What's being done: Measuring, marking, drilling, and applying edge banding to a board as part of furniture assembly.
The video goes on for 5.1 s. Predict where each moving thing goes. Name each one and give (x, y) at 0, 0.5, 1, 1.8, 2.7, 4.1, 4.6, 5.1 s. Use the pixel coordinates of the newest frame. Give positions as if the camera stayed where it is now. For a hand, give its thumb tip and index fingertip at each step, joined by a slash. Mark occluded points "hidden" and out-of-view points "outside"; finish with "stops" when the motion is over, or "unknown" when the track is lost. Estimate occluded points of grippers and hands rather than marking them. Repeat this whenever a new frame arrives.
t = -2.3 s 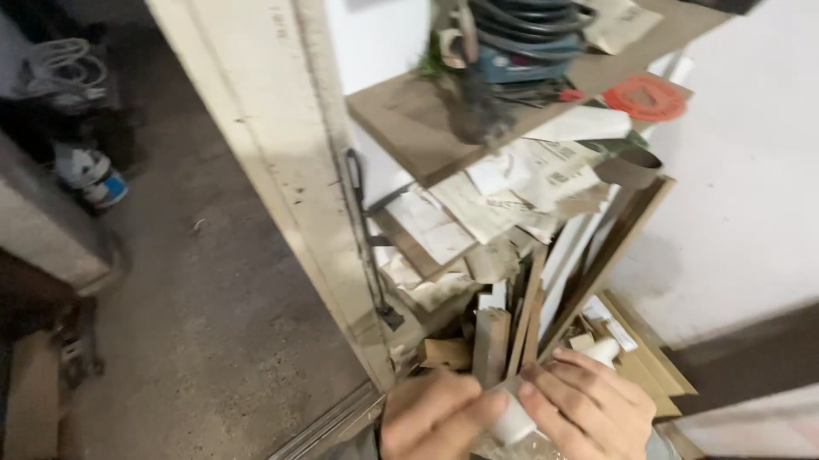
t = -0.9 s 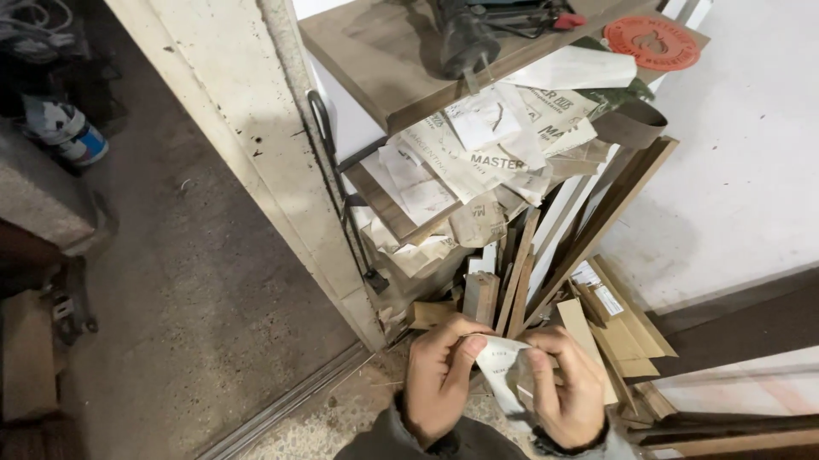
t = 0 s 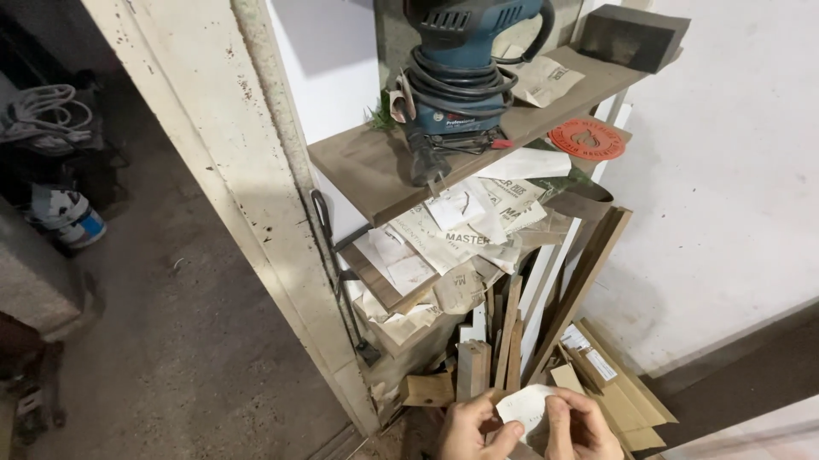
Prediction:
piece of pale sandpaper: (527, 411) (510, 417) outside hidden hidden hidden hidden hidden
left hand: (513, 424)/(517, 401) (489, 400)/(491, 393) outside unknown
right hand: (552, 399)/(551, 393) (530, 408)/(538, 401) outside/(421, 458) unknown

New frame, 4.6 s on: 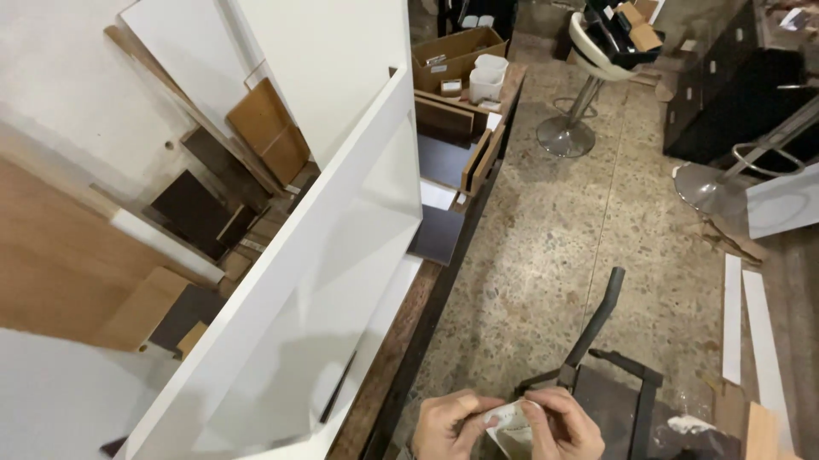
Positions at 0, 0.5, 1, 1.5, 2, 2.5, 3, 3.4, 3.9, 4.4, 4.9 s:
piece of pale sandpaper: (509, 431) (540, 251) (617, 104) (607, 5) outside outside (549, 9) (536, 25) (518, 28) (532, 7) outside
left hand: (488, 415)/(493, 404) (526, 229)/(529, 225) (608, 85)/(608, 85) outside outside outside outside (534, 19)/(529, 18) (521, 21)/(515, 21) (524, 16)/(519, 13) (517, 6)/(514, 3)
right hand: (529, 398)/(534, 395) (560, 244)/(565, 239) (630, 105)/(635, 99) (610, 8)/(610, 0) outside outside outside (534, 17)/(531, 10) (521, 20)/(515, 15) outside outside

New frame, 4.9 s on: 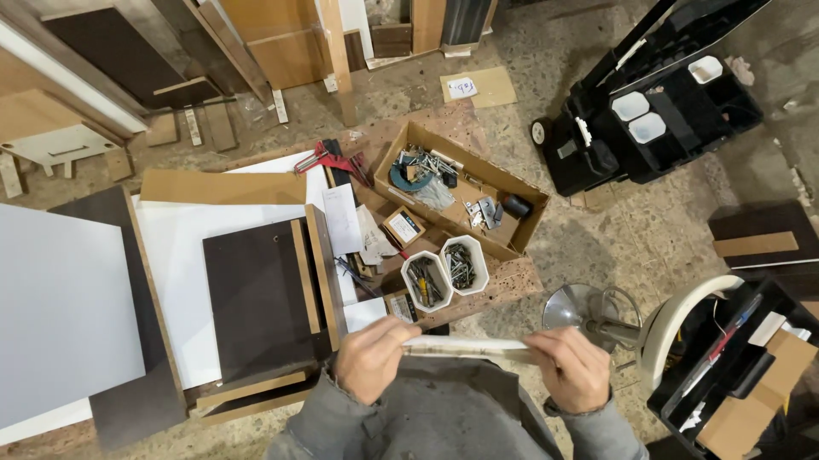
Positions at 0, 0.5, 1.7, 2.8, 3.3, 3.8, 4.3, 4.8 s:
piece of pale sandpaper: (467, 348) (479, 345) (494, 341) (414, 341) (305, 392) outside outside outside
left hand: (411, 341)/(415, 332) (450, 342)/(454, 332) (465, 330)/(474, 323) (374, 346)/(369, 336) (267, 391)/(254, 388) outside outside outside
right hand: (530, 347)/(530, 336) (513, 338)/(511, 328) (526, 340)/(533, 334) (488, 206)/(501, 206) (374, 362)/(368, 350) outside outside outside

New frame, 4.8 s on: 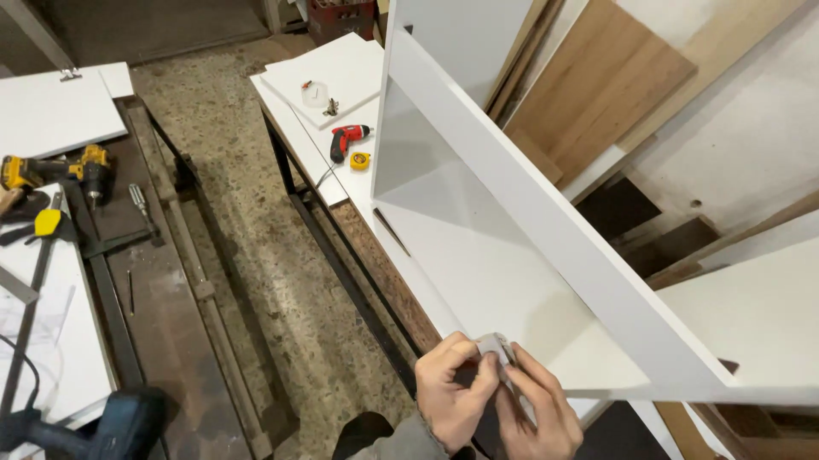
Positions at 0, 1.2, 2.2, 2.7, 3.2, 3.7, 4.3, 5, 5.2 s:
piece of pale sandpaper: (495, 355) (383, 73) outside outside outside outside outside outside outside
left hand: (491, 355)/(488, 358) (373, 57)/(375, 53) outside outside outside stops
right hand: (496, 375)/(512, 360) (379, 107)/(387, 91) outside outside outside outside outside outside outside

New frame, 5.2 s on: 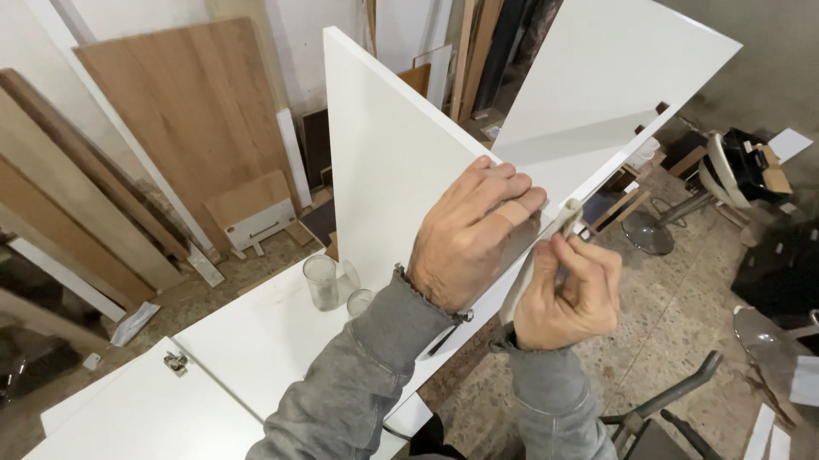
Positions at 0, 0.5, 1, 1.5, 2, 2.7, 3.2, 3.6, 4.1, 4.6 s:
piece of pale sandpaper: (553, 233) (571, 215) (547, 225) (579, 272) (599, 237) (555, 201) (547, 212) (561, 212) (571, 201) (551, 204)
left hand: (531, 228)/(536, 195) (521, 220)/(538, 189) (524, 218)/(537, 187) (552, 232)/(548, 189) (555, 221)/(561, 193) (535, 233)/(555, 193) (537, 236)/(549, 192) stops
right hand: (548, 239)/(561, 234) (555, 225)/(567, 222) (537, 239)/(549, 239) (575, 274)/(585, 274) (588, 245)/(602, 244) (539, 217)/(563, 208) (540, 225)/(559, 221) (547, 221)/(565, 217) (553, 219)/(571, 214) (537, 222)/(552, 221)

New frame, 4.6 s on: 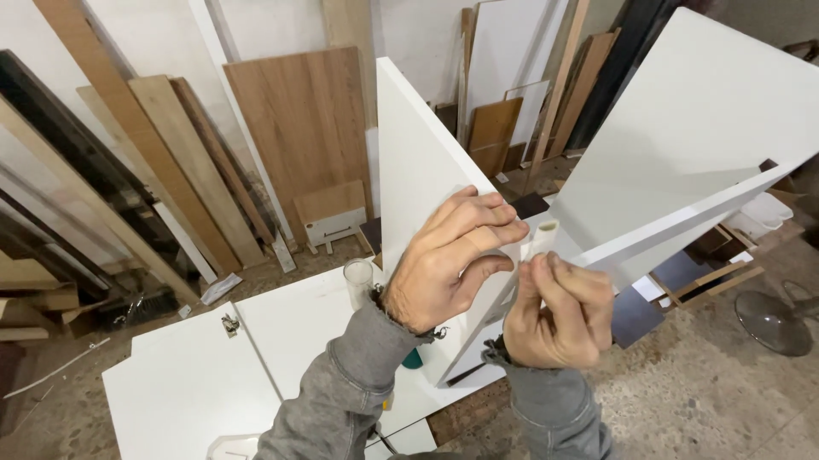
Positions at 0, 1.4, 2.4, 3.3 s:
piece of pale sandpaper: (540, 241) (551, 246) (599, 325) (544, 317)
left hand: (512, 267)/(523, 229) (513, 268)/(522, 230) (523, 260)/(533, 236) (539, 260)/(538, 236)
right hand: (525, 258)/(536, 258) (529, 254)/(540, 258) (592, 325)/(627, 311) (534, 322)/(555, 316)

